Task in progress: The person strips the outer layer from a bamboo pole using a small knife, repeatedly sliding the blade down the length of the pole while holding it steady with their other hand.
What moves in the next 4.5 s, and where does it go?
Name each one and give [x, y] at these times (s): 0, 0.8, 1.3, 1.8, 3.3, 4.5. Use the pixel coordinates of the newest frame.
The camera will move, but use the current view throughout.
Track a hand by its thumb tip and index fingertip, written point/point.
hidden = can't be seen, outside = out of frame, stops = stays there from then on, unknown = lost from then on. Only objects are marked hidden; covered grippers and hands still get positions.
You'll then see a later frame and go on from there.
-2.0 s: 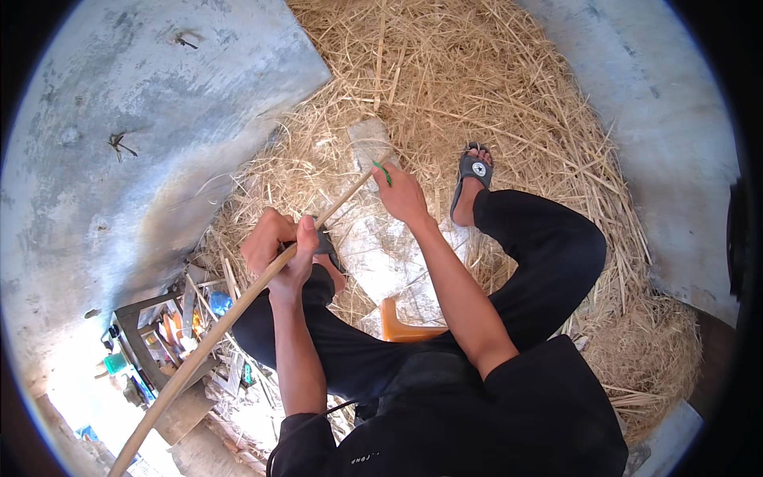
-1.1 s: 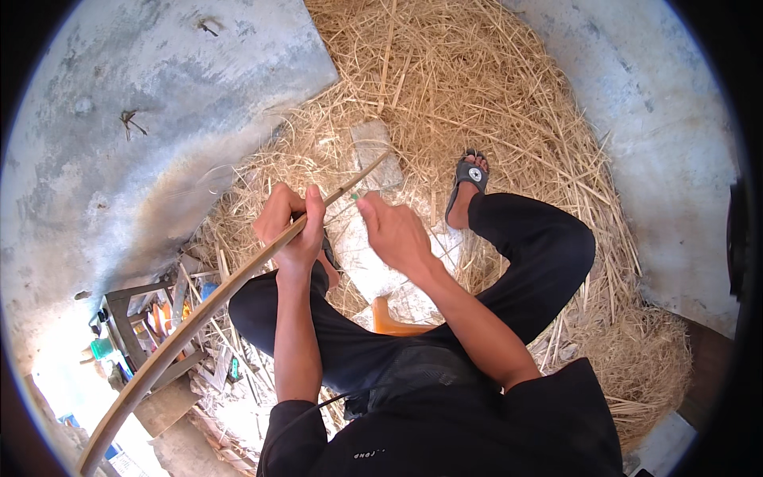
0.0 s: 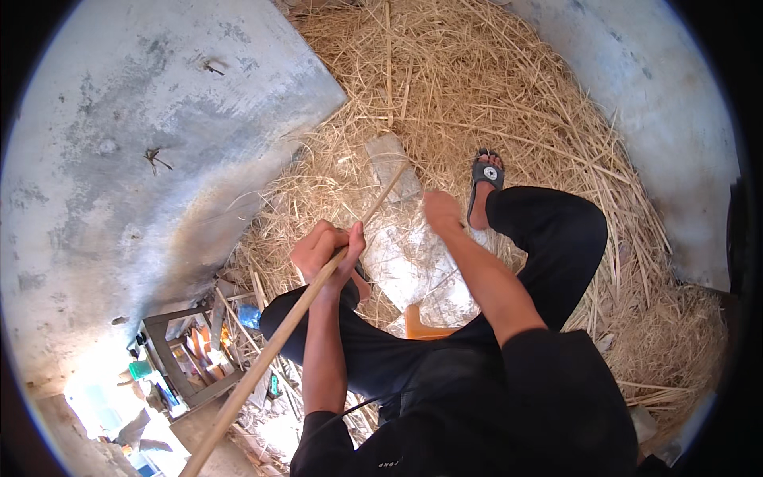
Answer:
long bamboo strip: [329, 268] [323, 259] [319, 260] stops
small green-handled knife: [393, 186] [416, 179] [417, 180] [424, 176] [370, 213] [407, 174]
left hand: [357, 221]/[344, 245] [344, 217]/[334, 239] [332, 217]/[326, 240] [328, 215]/[322, 239] stops
right hand: [424, 196]/[430, 200] [414, 180]/[423, 182] [417, 178]/[426, 184] [422, 175]/[428, 179] [373, 223]/[386, 224] [404, 173]/[405, 176]

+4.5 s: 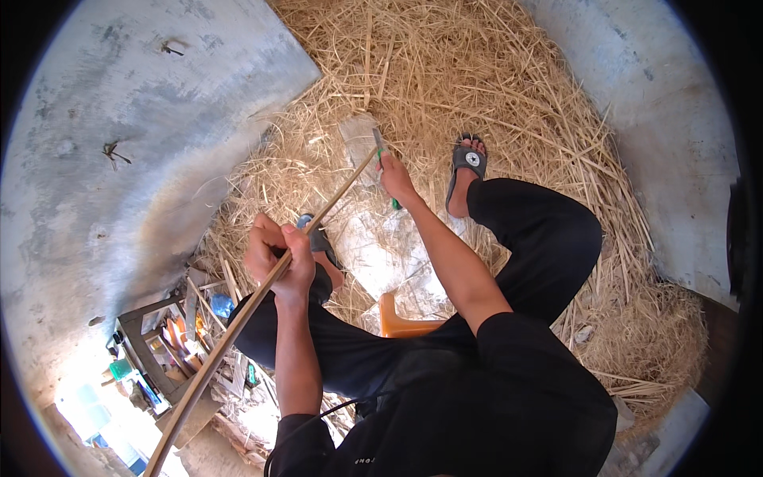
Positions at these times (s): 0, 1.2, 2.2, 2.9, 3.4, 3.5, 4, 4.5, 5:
long bamboo strip: [279, 267] [289, 279] [295, 280] [280, 277] [277, 274] [285, 275] [308, 295] [287, 285] [288, 287]
small green-handled knife: [383, 157] [395, 169] [360, 199] [350, 215] [371, 189] [365, 206] [389, 184] [393, 167] [389, 175]
left hand: [287, 222]/[284, 244] [293, 233]/[291, 252] [311, 230]/[298, 249] [294, 226]/[283, 248] [296, 225]/[285, 247] [303, 228]/[291, 247] [330, 244]/[316, 262] [304, 238]/[291, 257] [301, 242]/[291, 258]
right hand: [380, 157]/[381, 160] [392, 171]/[399, 175] [361, 207]/[375, 207] [356, 223]/[370, 224] [374, 201]/[385, 205] [366, 215]/[380, 218] [386, 192]/[399, 196] [389, 172]/[390, 179] [386, 181]/[393, 187]

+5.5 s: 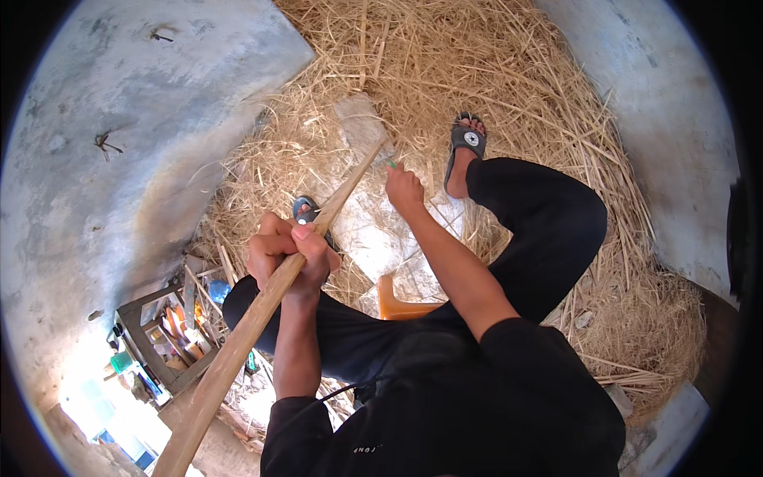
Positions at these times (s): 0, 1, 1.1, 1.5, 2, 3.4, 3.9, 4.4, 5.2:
long bamboo strip: [286, 272] [279, 274] [267, 270] [285, 286] [286, 283] [284, 293] [255, 261] [278, 274] [275, 282]
small green-handled knife: [392, 165] [373, 182] [372, 179] [384, 164] [379, 163] hidden [342, 196] [383, 180] [355, 183]
left hand: [300, 220]/[289, 241] [296, 231]/[280, 239] [285, 225]/[270, 233] [310, 239]/[294, 244] [309, 242]/[295, 247] [307, 248]/[293, 253] [278, 223]/[265, 229] [286, 226]/[280, 234] [278, 227]/[273, 246]
right hand: [390, 181]/[395, 179] [374, 190]/[387, 188] [371, 186]/[385, 185] [383, 170]/[395, 173] [376, 170]/[389, 172] [425, 168]/[428, 171] [352, 204]/[360, 198] [385, 193]/[394, 194] [357, 194]/[367, 188]

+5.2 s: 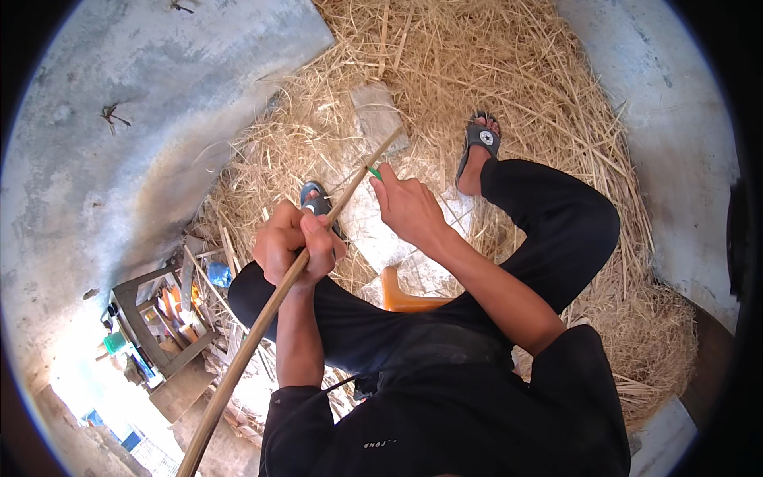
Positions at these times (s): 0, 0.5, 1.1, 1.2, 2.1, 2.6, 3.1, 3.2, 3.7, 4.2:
long bamboo strip: [296, 268] [297, 275] [305, 265] [306, 266] [324, 278] [305, 266] [312, 274] [297, 268] [305, 262] [292, 261]
small green-handled knife: [374, 172] [374, 175] [404, 163] [389, 172] [403, 146] [405, 156] [430, 171] [428, 170] [369, 186] [367, 175]
left hand: [303, 211]/[296, 231] [311, 211]/[303, 238] [319, 208]/[310, 233] [321, 208]/[311, 234] [338, 219]/[329, 243] [317, 210]/[311, 234] [323, 216]/[315, 234] [318, 212]/[306, 229] [330, 201]/[316, 228] [314, 202]/[307, 234]
right hand: [376, 183]/[386, 178] [374, 185]/[387, 180] [406, 181]/[414, 181] [397, 184]/[406, 184] [403, 153]/[413, 152] [403, 142]/[397, 153] [427, 174]/[431, 176] [428, 172]/[434, 175] [378, 192]/[391, 189] [372, 189]/[386, 186]

